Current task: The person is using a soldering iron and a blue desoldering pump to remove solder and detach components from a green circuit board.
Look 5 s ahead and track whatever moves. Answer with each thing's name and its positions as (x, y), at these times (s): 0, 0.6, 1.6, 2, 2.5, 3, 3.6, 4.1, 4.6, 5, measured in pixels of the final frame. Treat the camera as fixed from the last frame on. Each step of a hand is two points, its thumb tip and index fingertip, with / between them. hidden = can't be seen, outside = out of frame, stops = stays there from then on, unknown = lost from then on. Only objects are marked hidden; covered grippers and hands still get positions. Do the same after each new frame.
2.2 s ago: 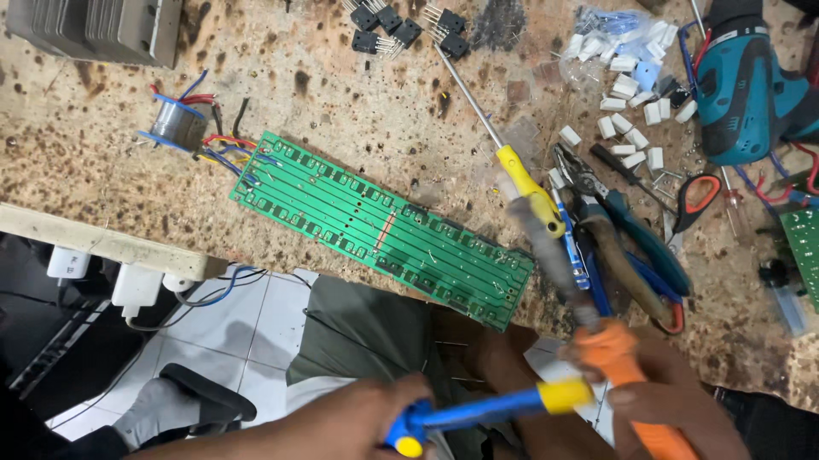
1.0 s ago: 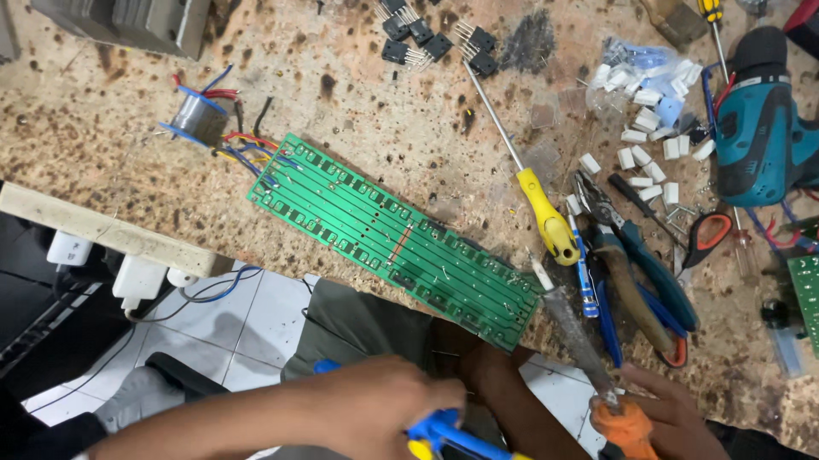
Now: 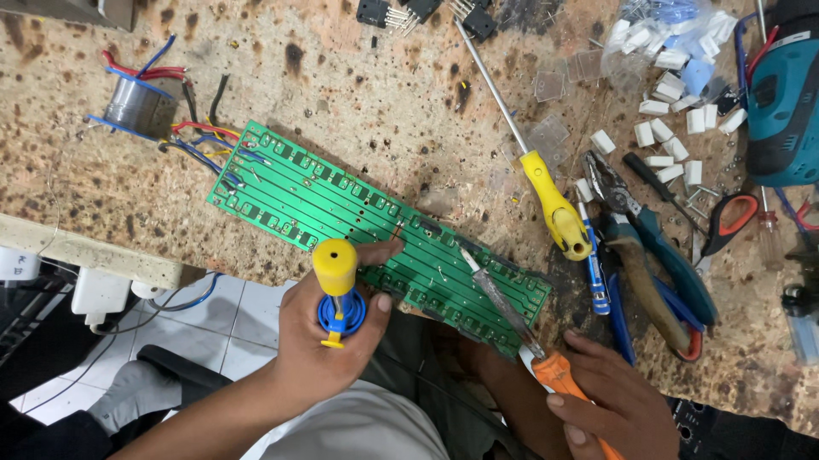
orange-handled soldering iron: (546, 365) (541, 363) (550, 357) (549, 358) (549, 357) (614, 403) (571, 429) (492, 436) (611, 366) (573, 319)
blue and yellow desoldering pump: (339, 310) (343, 305) (204, 259) (323, 227) (323, 267) (117, 411) outside (432, 442) (379, 404) (187, 250)
left hand: (386, 291)/(383, 284) (388, 288)/(393, 257) (91, 425)/(204, 193) (269, 319)/(316, 187) (283, 301)/(318, 228) outside/(117, 335) outside/(467, 441) outside/(464, 448) (375, 431)/(394, 413) (239, 244)/(211, 190)
right hand: (579, 412)/(551, 387) (569, 409)/(543, 395) (588, 405)/(557, 396) (586, 408)/(555, 397) (588, 405)/(557, 398) outside/(612, 418) outside outside/(494, 455) (540, 431)/(589, 410) (511, 366)/(547, 365)

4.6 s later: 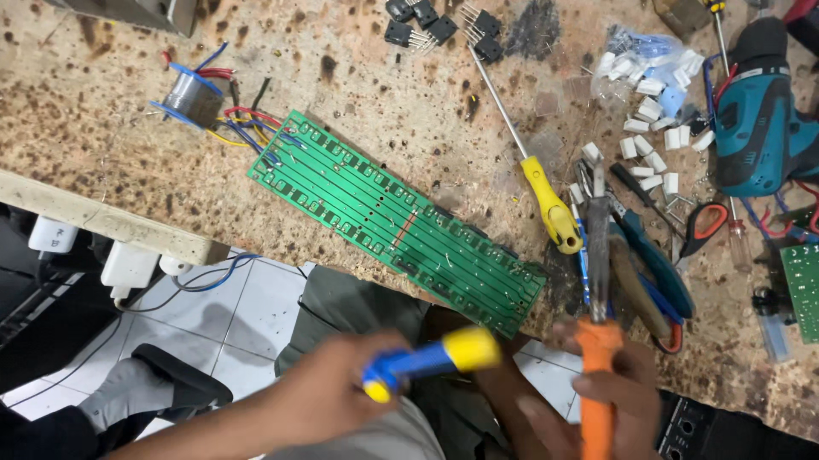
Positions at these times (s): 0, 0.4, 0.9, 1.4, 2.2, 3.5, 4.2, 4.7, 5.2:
orange-handled soldering iron: (599, 335) (565, 299) (561, 359) (522, 327) (527, 313) (532, 307) (531, 305) (702, 322) (597, 368)
blue and yellow desoldering pump: (388, 371) (232, 213) (250, 241) (254, 240) (232, 249) (275, 135) (304, 133) (197, 302) (447, 433)
left hand: (383, 396)/(402, 378) (277, 211)/(257, 163) (283, 235)/(277, 213) (289, 229)/(280, 213) (265, 230)/(244, 219) (212, 172)/(278, 85) (283, 158)/(312, 113) (267, 327)/(277, 305) (423, 441)/(433, 415)
right hand: (535, 398)/(579, 372) (509, 346)/(542, 337) (566, 407)/(554, 379) (550, 376)/(537, 343) (559, 358)/(545, 330) (564, 346)/(554, 320) (563, 351)/(547, 322) (712, 411)/(717, 362) outside/(619, 431)

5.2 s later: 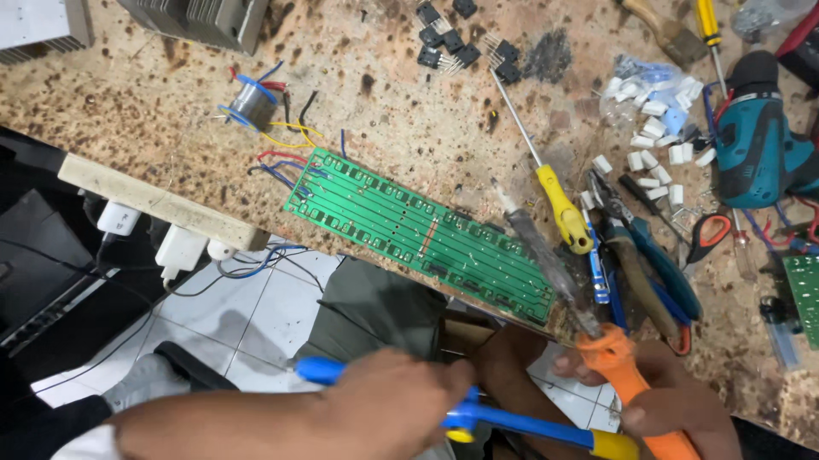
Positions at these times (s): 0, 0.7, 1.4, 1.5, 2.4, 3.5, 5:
orange-handled soldering iron: (604, 348) (796, 400) (538, 354) (552, 364) (552, 329) (512, 277) (513, 283)
blue and yellow desoldering pump: (463, 411) (472, 362) (308, 224) (294, 220) (305, 141) (237, 113) (291, 97)
left hand: (440, 418)/(450, 395) (474, 391)/(478, 353) (330, 203)/(349, 204) (311, 198)/(329, 196) (277, 146)/(330, 124) (194, 125)/(255, 84) (246, 120)/(302, 69)
right hand: (630, 442)/(624, 403) (700, 395)/(740, 366) (540, 414)/(517, 374) (553, 431)/(527, 376) (586, 369)/(568, 344) (542, 306)/(532, 287) (544, 317)/(538, 292)

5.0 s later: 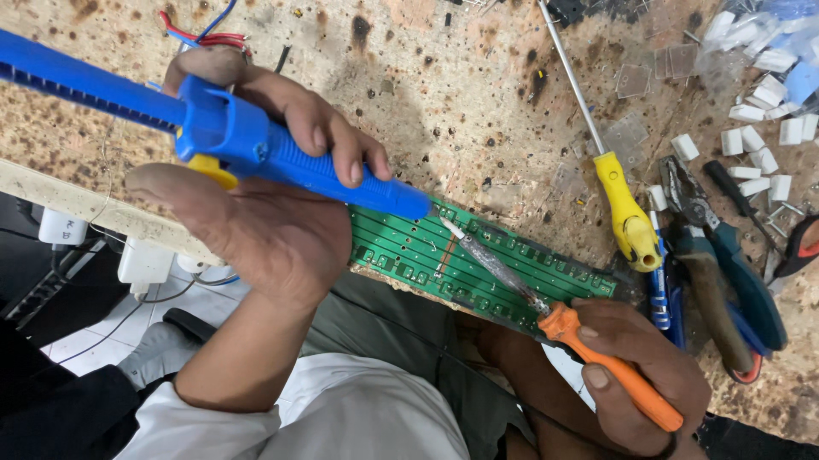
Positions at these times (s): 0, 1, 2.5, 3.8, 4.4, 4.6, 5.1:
orange-handled soldering iron: (555, 319) (738, 375) (517, 311) (522, 297) (522, 298) (521, 297) (645, 336)
blue and yellow desoldering pump: (220, 128) (371, 429) (241, 273) outside (107, 134) (133, 136) outside
left hand: (139, 191)/(235, 67) outside/(383, 429) (292, 263)/(284, 230) outside/(0, 212) (6, 212)/(140, 95) (40, 219)/(177, 108) outside
right hand: (597, 372)/(589, 334) (742, 446)/(672, 381) (559, 360)/(540, 323) (572, 335)/(554, 307) (570, 334)/(554, 305) (567, 338)/(550, 305) (699, 406)/(668, 347)

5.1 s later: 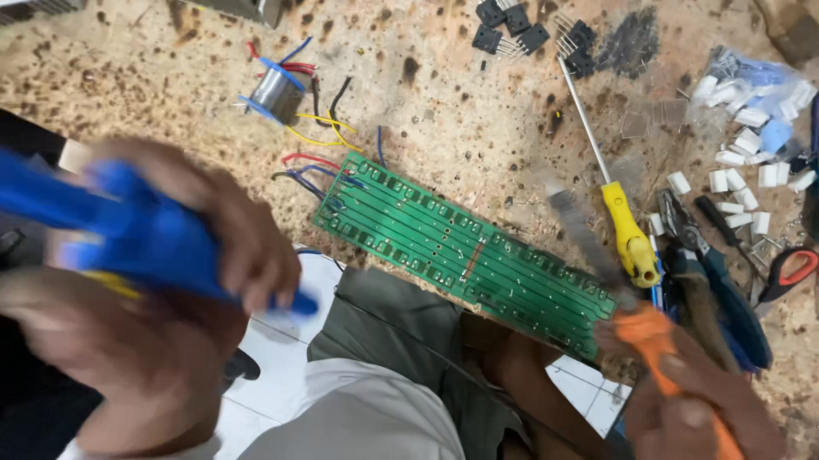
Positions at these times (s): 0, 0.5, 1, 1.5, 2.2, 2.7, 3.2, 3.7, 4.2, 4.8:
orange-handled soldering iron: (641, 327) (549, 393) (466, 395) (497, 315) (493, 297) (489, 292) (484, 286) (487, 290) stops
blue and yellow desoldering pump: (141, 236) (434, 446) (458, 440) (313, 297) (310, 252) (314, 251) (314, 249) (314, 249) (81, 254) (216, 112)
left hand: (177, 322)/(207, 223) outside/(435, 420) (485, 458)/(493, 422) (347, 286)/(334, 261) (340, 238)/(326, 209) (342, 240)/(329, 209) (342, 240)/(331, 208) (343, 240)/(330, 209) (151, 251)/(141, 207) (167, 122)/(223, 78)
right hand: (686, 380)/(660, 336) outside/(569, 448) (490, 444)/(468, 425) (539, 377)/(513, 331) (524, 354)/(502, 311) (524, 348)/(498, 302) (523, 343)/(493, 297) (522, 341)/(495, 302) (527, 341)/(500, 305) (529, 339)/(502, 301)

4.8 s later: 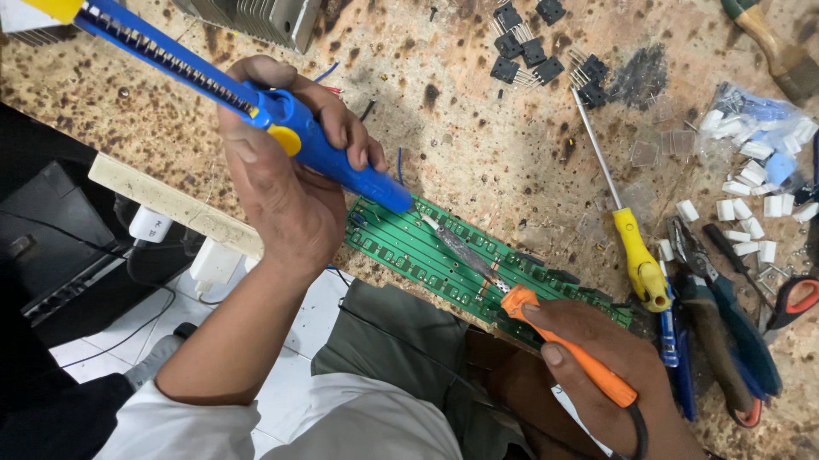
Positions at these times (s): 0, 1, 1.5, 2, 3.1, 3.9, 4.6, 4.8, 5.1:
orange-handled soldering iron: (517, 300) (676, 329) (572, 367) (520, 339) (469, 292) (470, 291) (469, 290) (472, 291) (599, 312)
blue and yellow desoldering pump: (279, 118) (273, 325) (439, 443) (496, 429) (322, 259) (189, 77) (286, 56) (324, 34) (61, 150)
left hand: (241, 126)/(284, 84) (330, 385)/(319, 333) outside/(437, 410) (480, 456)/(485, 392) (353, 249)/(342, 219) (118, 67)/(179, 18) (249, 26)/(286, 30) outside/(312, 5) (60, 212)/(168, 154)
right hand: (554, 352)/(527, 313) (702, 366)/(662, 325) outside/(604, 420) (532, 398)/(520, 372) (501, 347)/(483, 317) (502, 347)/(483, 317) (501, 346)/(480, 319) (503, 350)/(483, 316) (622, 390)/(610, 340)

